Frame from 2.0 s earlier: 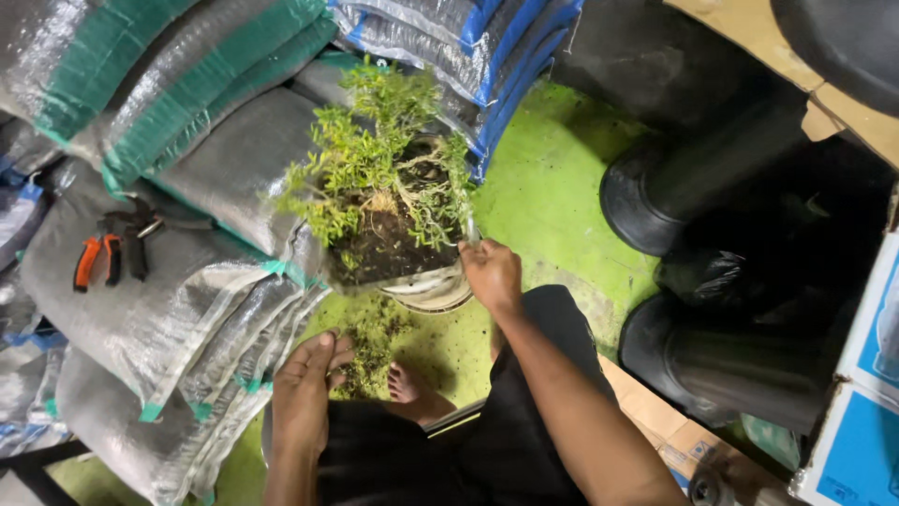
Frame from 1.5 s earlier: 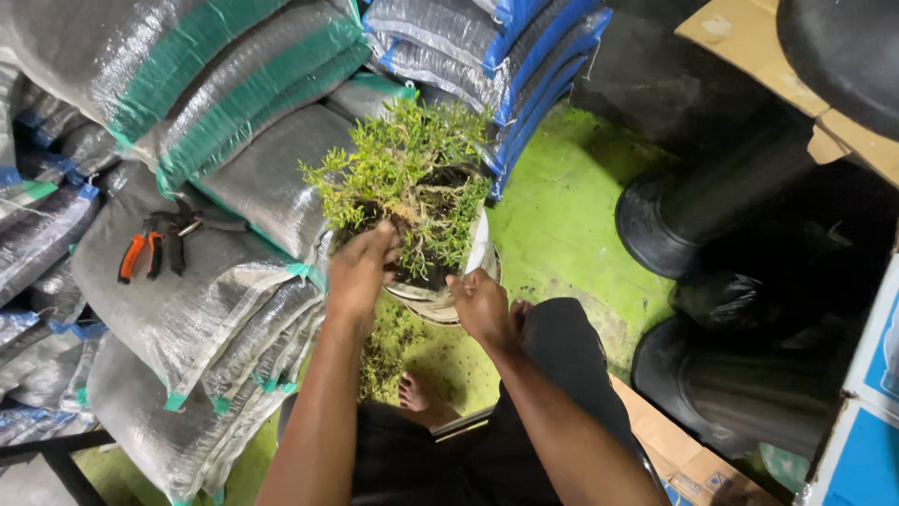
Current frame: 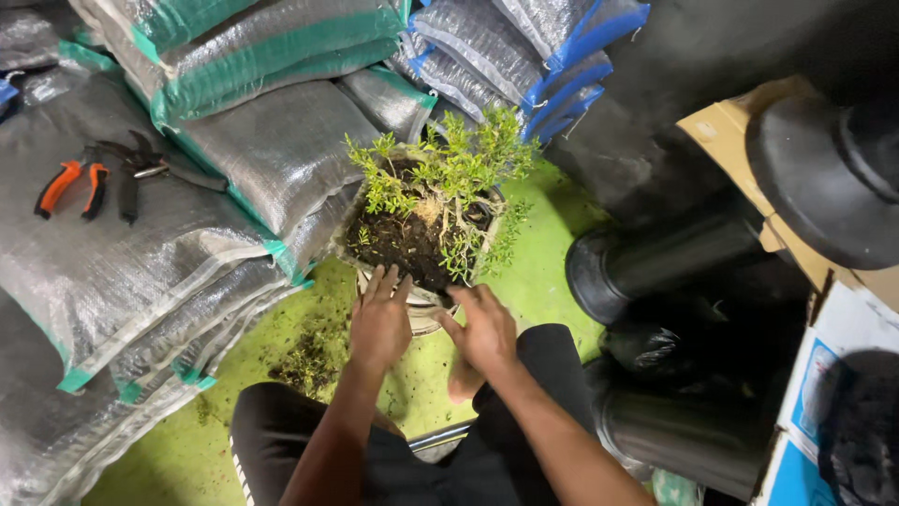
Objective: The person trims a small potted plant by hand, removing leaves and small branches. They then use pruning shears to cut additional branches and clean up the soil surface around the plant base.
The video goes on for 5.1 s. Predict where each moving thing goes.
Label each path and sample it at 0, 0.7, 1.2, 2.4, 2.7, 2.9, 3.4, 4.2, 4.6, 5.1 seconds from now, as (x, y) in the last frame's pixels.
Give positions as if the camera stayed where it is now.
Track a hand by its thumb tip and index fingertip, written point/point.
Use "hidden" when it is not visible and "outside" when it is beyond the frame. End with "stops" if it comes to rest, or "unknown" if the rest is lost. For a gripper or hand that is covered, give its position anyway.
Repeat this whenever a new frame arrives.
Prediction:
small bonsai tree in a square pot: (426, 221) (431, 220) (431, 222) (431, 209) (429, 209) (427, 209) (428, 208) (436, 198) stops
left hand: (402, 306)/(409, 280) (397, 388)/(387, 361) (393, 394)/(386, 375) (389, 391)/(382, 377) (388, 391)/(381, 376) (387, 391)/(380, 377) (374, 394)/(368, 381) (384, 215)/(352, 203) (392, 211)/(388, 214) (383, 210)/(387, 209)
right hand: (438, 317)/(450, 292) (503, 282)/(504, 266) (481, 210)/(485, 190) (483, 301)/(489, 277) (498, 277)/(503, 249) (463, 288)/(464, 268) (493, 267)/(481, 252) (418, 225)/(416, 213) (407, 211)/(416, 227) (400, 221)/(423, 236)

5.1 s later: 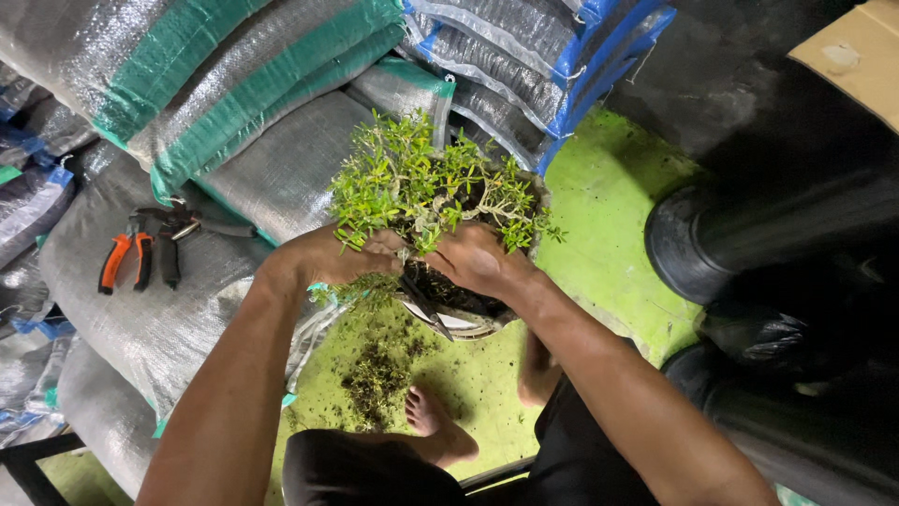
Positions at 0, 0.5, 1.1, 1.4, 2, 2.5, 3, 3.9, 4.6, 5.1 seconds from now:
right hand: (421, 256)/(452, 264) (435, 269)/(445, 258) (417, 258)/(463, 274) (426, 260)/(459, 275) (425, 262)/(458, 271) (435, 265)/(460, 270) (422, 255)/(444, 258) (436, 264)/(440, 260) (432, 259)/(439, 236) (430, 255)/(436, 252)

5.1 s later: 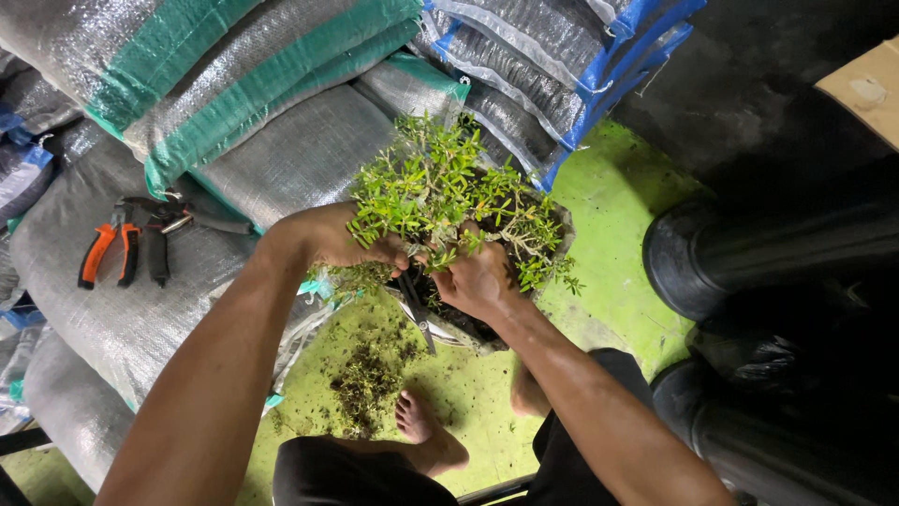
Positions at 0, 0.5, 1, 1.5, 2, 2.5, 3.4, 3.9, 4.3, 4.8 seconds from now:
left hand: (399, 255)/(400, 254) (410, 258)/(407, 247) (400, 276)/(397, 270) (448, 296)/(431, 262) (459, 271)/(444, 228) (458, 279)/(460, 235) (463, 280)/(453, 226) (474, 289)/(461, 233) (484, 296)/(468, 232) (473, 298)/(472, 235)
right hand: (437, 263)/(442, 260) (445, 308)/(443, 291) (479, 335)/(484, 342) (522, 342)/(515, 331) (520, 359)/(516, 353) (519, 358)/(518, 354) (519, 359)/(517, 355) (514, 359)/(513, 356) (511, 356)/(506, 346) (509, 357)/(503, 345)

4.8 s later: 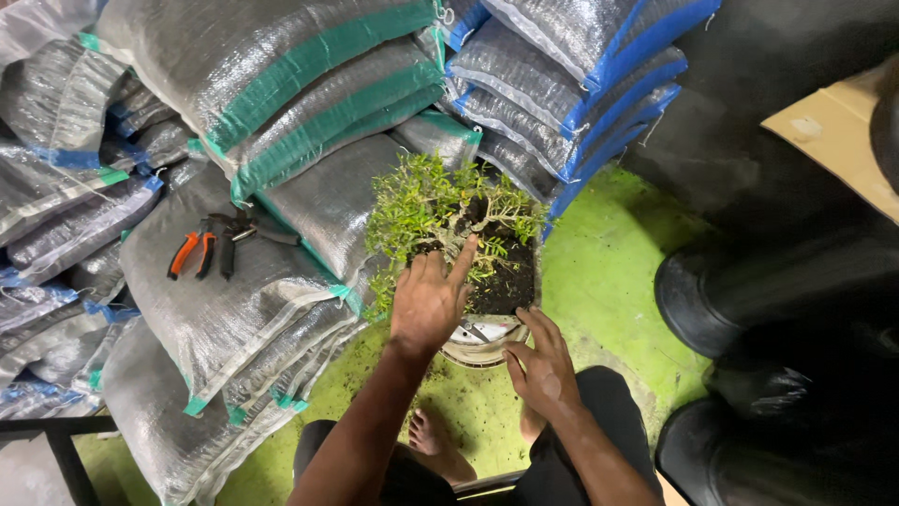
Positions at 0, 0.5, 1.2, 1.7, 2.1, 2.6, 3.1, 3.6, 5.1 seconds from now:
left hand: (471, 290)/(471, 238) (465, 288)/(471, 242) (440, 263)/(442, 232) (446, 265)/(455, 236) (442, 259)/(442, 234) (452, 246)/(442, 258) (464, 265)/(447, 266) (453, 268)/(453, 263) (441, 265)/(447, 266)
right hand: (506, 353)/(502, 345) (505, 354)/(507, 349) (506, 349)/(505, 348) (504, 349)/(503, 349) (503, 350)/(502, 349) (502, 348)/(504, 349) (504, 347)/(505, 345) (474, 262)/(472, 242) (466, 240)/(454, 234)

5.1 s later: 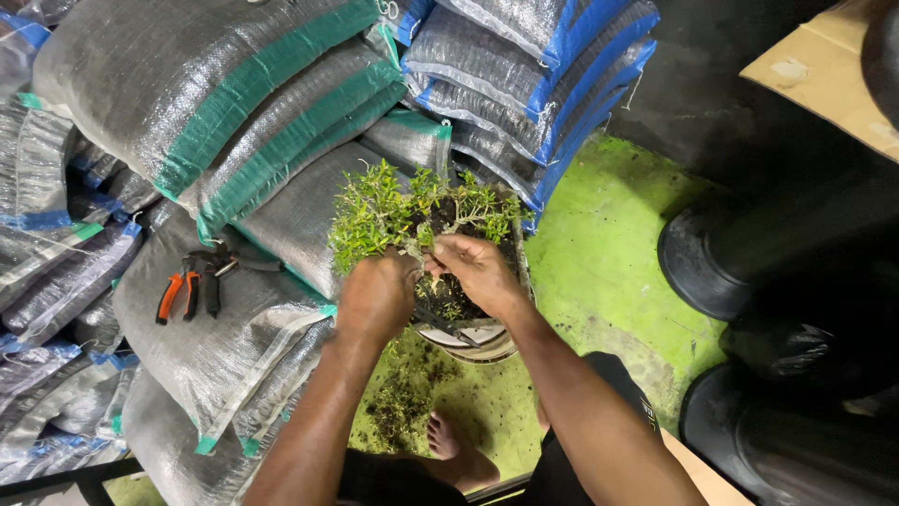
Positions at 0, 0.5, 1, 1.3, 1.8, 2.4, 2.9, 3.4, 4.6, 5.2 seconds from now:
left hand: (416, 278)/(423, 278) (414, 284)/(401, 274) (418, 274)/(416, 271) (415, 275)/(415, 269) (376, 390)/(368, 372) (445, 504)/(439, 505) outside/(447, 502) outside outside (436, 472)/(416, 451)
right hand: (438, 249)/(425, 244) (432, 281)/(431, 263) (418, 272)/(426, 279) (428, 270)/(428, 271) (507, 350)/(504, 340) (515, 435)/(521, 440) (518, 432)/(529, 435) (522, 421)/(530, 431) (501, 458)/(503, 446) (453, 306)/(471, 300)

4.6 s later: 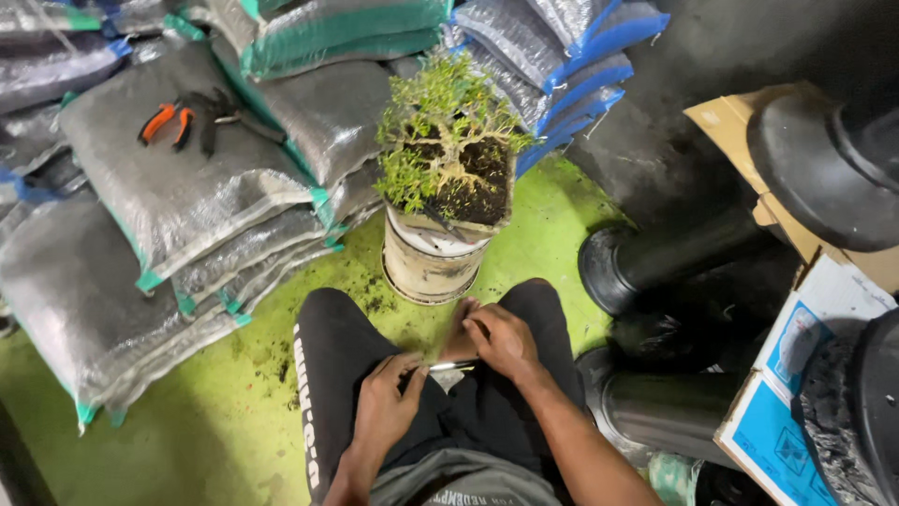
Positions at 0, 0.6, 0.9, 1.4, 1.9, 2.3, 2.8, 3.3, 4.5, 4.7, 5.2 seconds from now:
small black pruning snips: (441, 222) (441, 222) (441, 222) (441, 222) (441, 222) (444, 254) (447, 294) (451, 335) (449, 224) (445, 211) (449, 218)
left hand: (423, 370)/(421, 361) (404, 336)/(387, 322) (397, 332)/(385, 325) (399, 332)/(387, 328) (402, 328)/(390, 326) (403, 327)/(391, 324) (403, 322)/(383, 308) (461, 332)/(465, 326) (397, 345)/(378, 321) (398, 339)/(381, 326) (400, 337)/(385, 326)
right hand: (469, 323)/(469, 319) (452, 206)/(464, 209) (454, 206)/(456, 212) (465, 202)/(461, 203) (497, 190)/(492, 192) (438, 228)/(445, 214) (463, 237)/(461, 229) (481, 314)/(466, 300) (451, 227)/(465, 251) (446, 209)/(471, 231) (446, 204)/(461, 227)

